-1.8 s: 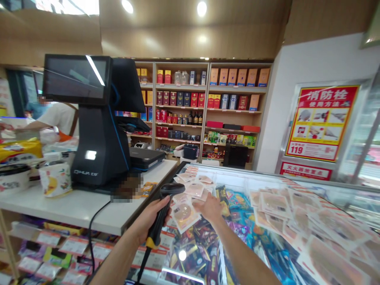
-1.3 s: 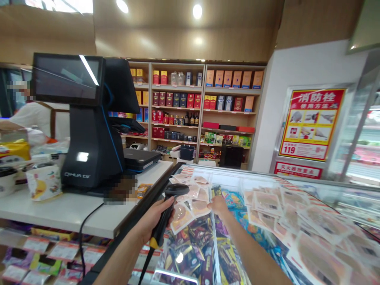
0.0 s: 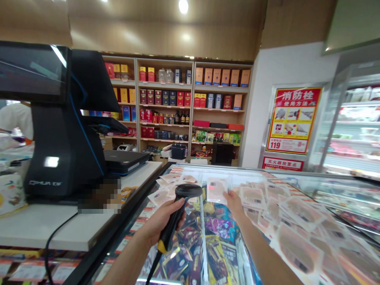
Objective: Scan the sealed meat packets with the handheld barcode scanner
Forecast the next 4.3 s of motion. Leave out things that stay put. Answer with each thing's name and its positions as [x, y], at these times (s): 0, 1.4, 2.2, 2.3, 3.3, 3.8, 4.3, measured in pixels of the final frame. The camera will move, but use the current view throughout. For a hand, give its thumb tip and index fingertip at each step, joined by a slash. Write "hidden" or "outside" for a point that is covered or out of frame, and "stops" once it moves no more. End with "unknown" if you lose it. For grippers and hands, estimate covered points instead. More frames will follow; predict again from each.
black and yellow barcode scanner: [178, 211] [175, 210] [131, 220] [129, 220] [171, 210] [179, 209] [173, 209]
sealed meat packet: [217, 190] [251, 195] hidden hidden hidden hidden hidden
sealed meat packet: hidden hidden [179, 193] [180, 192] [209, 189] [245, 188] [257, 193]
left hand: [183, 199]/[185, 208] [181, 198]/[183, 208] [142, 203]/[141, 215] [138, 204]/[136, 218] [177, 198]/[179, 208] [185, 196]/[186, 207] [179, 197]/[181, 207]
right hand: [224, 192]/[223, 194] [258, 192]/[258, 190] [183, 192]/[188, 188] [184, 194]/[189, 187] [219, 193]/[218, 191] [255, 188]/[254, 188] [268, 194]/[270, 191]

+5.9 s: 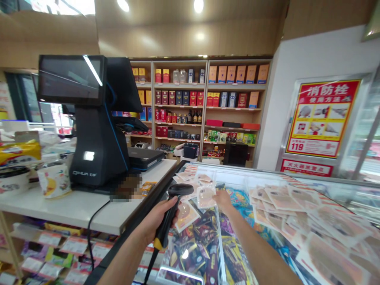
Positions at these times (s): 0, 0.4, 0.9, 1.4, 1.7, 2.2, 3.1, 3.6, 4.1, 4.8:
black and yellow barcode scanner: [170, 211] [182, 210] [198, 207] [207, 209] [189, 210] [158, 217] [162, 216] [200, 208] [206, 207] [188, 210]
sealed meat packet: [206, 196] [220, 187] [242, 191] [259, 203] [255, 203] [260, 201] [260, 201] [260, 201] [260, 201] hidden
sealed meat packet: [185, 213] [185, 213] hidden hidden hidden [180, 214] [209, 194] [234, 191] [238, 193] [260, 209]
left hand: [178, 197]/[178, 207] [190, 197]/[190, 206] [204, 194]/[204, 205] [214, 197]/[214, 208] [197, 197]/[197, 208] [167, 204]/[167, 213] [169, 203]/[170, 214] [207, 196]/[207, 206] [212, 196]/[212, 204] [194, 197]/[194, 208]
right hand: [213, 196]/[213, 195] [228, 188]/[226, 188] [251, 191]/[250, 191] [272, 201]/[269, 200] [258, 196]/[256, 192] [183, 213]/[191, 205] [216, 193]/[214, 192] [238, 191]/[236, 192] [242, 192]/[240, 193] [267, 207]/[274, 197]

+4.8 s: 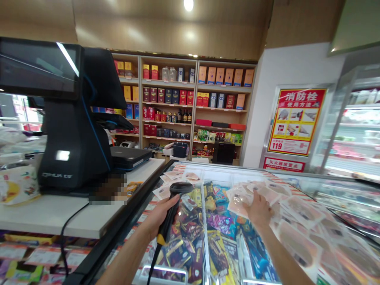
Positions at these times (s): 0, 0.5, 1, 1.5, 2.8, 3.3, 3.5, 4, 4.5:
black and yellow barcode scanner: [172, 207] [135, 214] [135, 215] [144, 212] [191, 213] [192, 215] [191, 214] [179, 205] [167, 203]
sealed meat packet: hidden [180, 187] [178, 189] [183, 195] [223, 183] [222, 184] [223, 184] [237, 197] [234, 200]
left hand: [179, 195]/[179, 206] [145, 200]/[145, 213] [143, 200]/[143, 215] [152, 199]/[152, 212] [200, 205]/[197, 215] [199, 207]/[199, 215] [196, 205]/[197, 214] [185, 195]/[185, 207] [172, 191]/[173, 200]
right hand: [247, 201]/[254, 191] [197, 192]/[197, 187] [180, 195]/[180, 191] [186, 202]/[187, 195] [231, 185]/[226, 184] [230, 184]/[227, 183] [230, 184]/[226, 184] [246, 196]/[246, 203] [239, 196]/[240, 194]

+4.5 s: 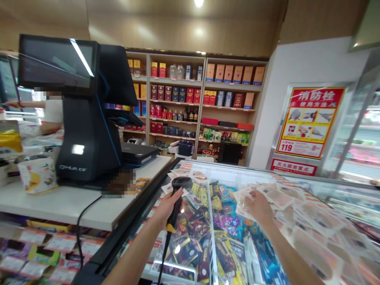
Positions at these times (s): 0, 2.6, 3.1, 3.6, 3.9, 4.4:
black and yellow barcode scanner: [177, 200] [186, 202] [196, 204] [201, 203] [194, 199] [171, 198]
sealed meat packet: [245, 201] [254, 200] hidden hidden hidden hidden
sealed meat packet: [169, 188] hidden [233, 185] [240, 191] [245, 195] [243, 206]
left hand: [182, 189]/[183, 197] [193, 191]/[192, 203] [202, 193]/[202, 204] [208, 193]/[207, 204] [202, 189]/[203, 199] [179, 187]/[178, 196]

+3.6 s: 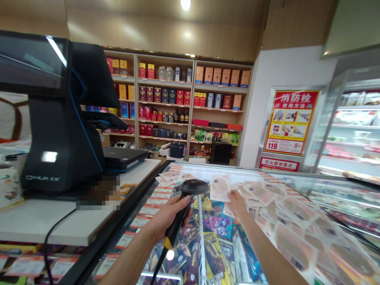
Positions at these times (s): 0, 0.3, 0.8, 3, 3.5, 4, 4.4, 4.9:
black and yellow barcode scanner: [183, 207] [178, 204] [154, 204] hidden hidden [154, 211] stops
sealed meat packet: [225, 192] [229, 196] [229, 207] hidden hidden hidden [233, 210] [233, 210]
sealed meat packet: hidden hidden hidden [177, 180] [177, 182] [182, 201] [181, 205] [178, 206]
sealed meat packet: hidden hidden hidden hidden hidden hidden [174, 215] [182, 205]
sealed meat packet: hidden hidden hidden [176, 195] [173, 196] [169, 208] [164, 223] hidden
left hand: [191, 196]/[191, 208] [186, 193]/[187, 203] [163, 192]/[162, 202] unknown

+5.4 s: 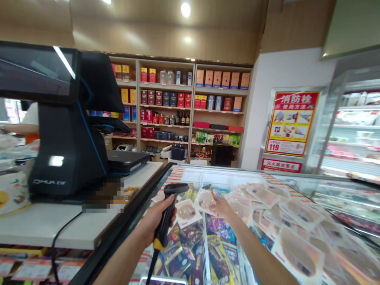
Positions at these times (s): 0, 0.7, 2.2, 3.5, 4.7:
black and yellow barcode scanner: [167, 211] [206, 207] [154, 216] [199, 212] [137, 212]
sealed meat packet: [207, 201] [238, 188] hidden hidden hidden
left hand: [175, 197]/[177, 204] [212, 197]/[212, 206] [163, 202]/[163, 213] [207, 203]/[207, 213] [149, 200]/[149, 209]
right hand: [210, 206]/[210, 200] [235, 193]/[233, 190] [181, 220]/[191, 206] unknown

